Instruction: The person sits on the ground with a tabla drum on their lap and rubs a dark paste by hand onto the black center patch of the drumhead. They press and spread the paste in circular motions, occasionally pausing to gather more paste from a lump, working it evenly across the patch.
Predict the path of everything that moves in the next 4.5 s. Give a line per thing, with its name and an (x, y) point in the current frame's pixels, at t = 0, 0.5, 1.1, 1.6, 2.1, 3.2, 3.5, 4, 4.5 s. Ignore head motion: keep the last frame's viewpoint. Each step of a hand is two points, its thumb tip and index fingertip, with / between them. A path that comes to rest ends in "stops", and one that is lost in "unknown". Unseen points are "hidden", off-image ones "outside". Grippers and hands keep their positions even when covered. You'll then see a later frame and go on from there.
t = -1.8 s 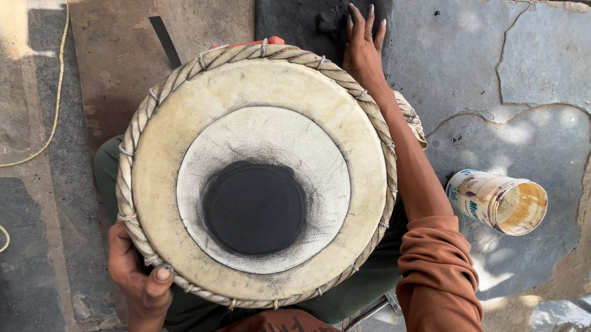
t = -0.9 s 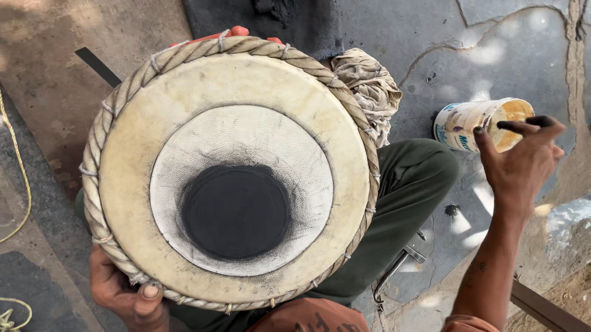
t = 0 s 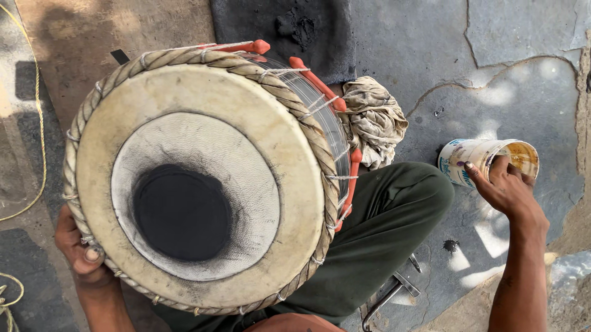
tabla drum with braided rim and black center patch: (205, 180) (210, 176) (233, 177) (229, 184) (224, 185) (232, 184) (228, 184) (226, 182) (221, 186)
left hand: (95, 249)/(93, 203) (102, 246)/(100, 198) (118, 247)/(117, 204) (116, 257)/(110, 206) (111, 258)/(106, 207) (115, 258)/(109, 207) (114, 261)/(108, 210) stops
right hand: (471, 168)/(497, 168) (477, 160)/(506, 162) (322, 35)/(307, 3) (322, 33)/(320, 21) (310, 45)/(313, 26) (308, 41)/(306, 24) (308, 41)/(308, 22) (305, 44)/(310, 23) (302, 49)/(307, 28)

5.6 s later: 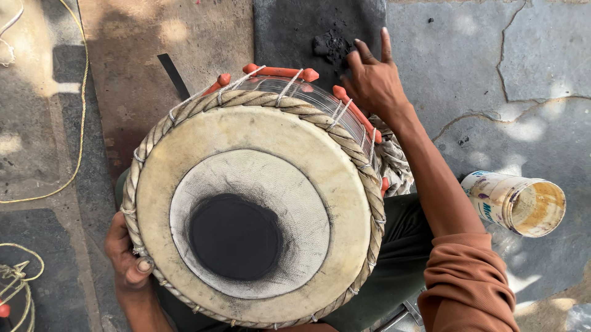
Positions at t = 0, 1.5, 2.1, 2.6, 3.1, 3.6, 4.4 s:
tabla drum with braided rim and black center patch: (254, 203) (248, 199) (253, 204) (256, 205) (255, 203) (255, 204) (275, 193)
left hand: (147, 260)/(143, 206) (144, 259)/(141, 206) (146, 263)/(144, 212) (148, 263)/(146, 212) (147, 264)/(145, 213) (147, 263)/(143, 210) (222, 311)/(197, 256)
right hand: (342, 73)/(354, 57) (335, 69)/(341, 39) (349, 64)/(345, 44) (352, 62)/(353, 54) (367, 55)/(367, 40) (374, 54)/(370, 41) (386, 65)/(407, 34)

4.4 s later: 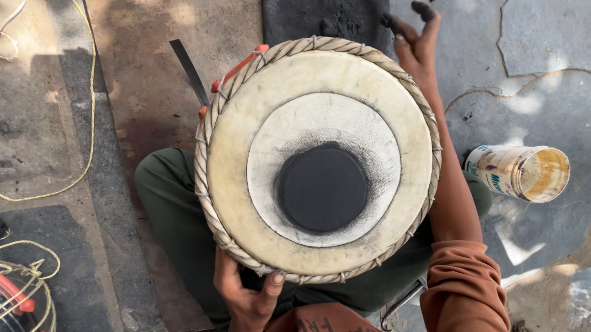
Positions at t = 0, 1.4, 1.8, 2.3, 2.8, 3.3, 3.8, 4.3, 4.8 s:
tabla drum with braided rim and black center patch: (318, 160) (282, 128) (308, 132) (317, 136) (324, 136) stops
left hand: (279, 273)/(244, 226) (286, 111)/(258, 64) (299, 122)/(279, 71) (300, 114)/(281, 70) (298, 115)/(282, 72) (298, 114)/(283, 72) (300, 114)/(286, 76) (299, 115)/(284, 75) (295, 125)/(292, 67)
right hand: (405, 38)/(426, 6) (339, 261)/(360, 217) (322, 259)/(333, 200) (327, 247)/(339, 211) (371, 239)/(391, 175) (359, 265)/(378, 191) (373, 229)/(368, 209) (341, 261)/(349, 224) (366, 232)/(354, 201)

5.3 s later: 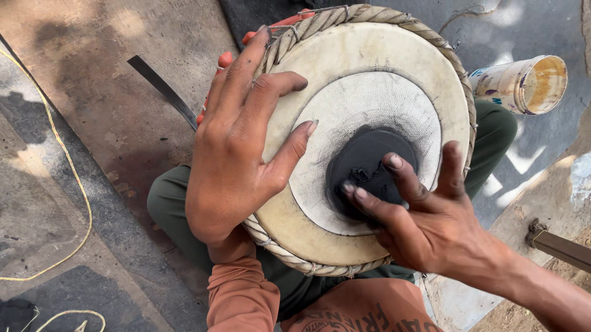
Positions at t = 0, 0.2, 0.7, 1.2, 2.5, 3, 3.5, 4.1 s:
left hand: (309, 125)/(296, 86) (310, 125)/(298, 94) (302, 126)/(292, 93) (303, 127)/(292, 107) (300, 129)/(291, 113) (302, 134)/(293, 115) (300, 131)/(289, 115) (297, 134)/(286, 121)
right hand: (399, 206)/(382, 183) (401, 198)/(386, 172) (394, 203)/(376, 184) (394, 192)/(377, 170) (391, 201)/(378, 175) (392, 211)/(377, 190) (401, 197)/(391, 171) (395, 203)/(385, 177)

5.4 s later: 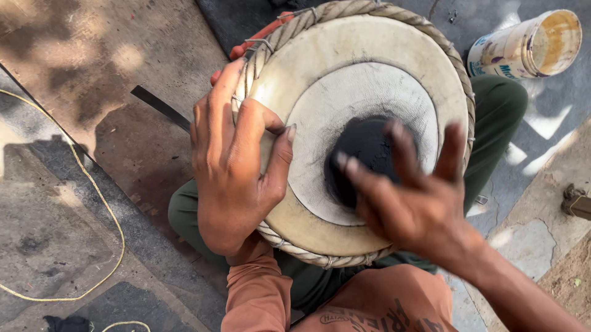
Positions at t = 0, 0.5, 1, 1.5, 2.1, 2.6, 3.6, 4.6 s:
left hand: (293, 129)/(276, 118) (204, 124)/(175, 118) (313, 152)/(265, 75) (307, 150)/(271, 107) (304, 152)/(277, 131) (302, 152)/(276, 134) (303, 154)/(277, 138) (300, 133)/(284, 82)
right hand: (382, 191)/(367, 166) (449, 138)/(454, 112) (399, 181)/(383, 169) (386, 182)/(369, 163) (398, 161)/(386, 144) (400, 160)/(387, 136) (406, 162)/(398, 133) (390, 181)/(365, 160)

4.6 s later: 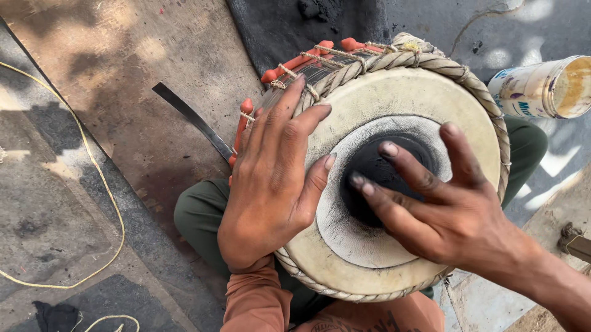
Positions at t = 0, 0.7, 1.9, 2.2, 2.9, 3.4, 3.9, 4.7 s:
tabla drum with braided rim and black center patch: (380, 172) (379, 173) (380, 172) (378, 172) (390, 157) stops
left hand: (328, 157)/(321, 105) (327, 159)/(330, 131) (328, 157)/(340, 127) (328, 159)/(342, 125) (322, 147)/(280, 89) (333, 145)/(315, 101) (334, 142)/(330, 108) (331, 141)/(335, 116)
right hand: (408, 210)/(387, 187) (423, 198)/(410, 175) (407, 217)/(392, 206) (412, 200)/(404, 176) (421, 214)/(406, 194) (416, 196)/(406, 173) (423, 191)/(417, 169) (396, 201)/(380, 183)

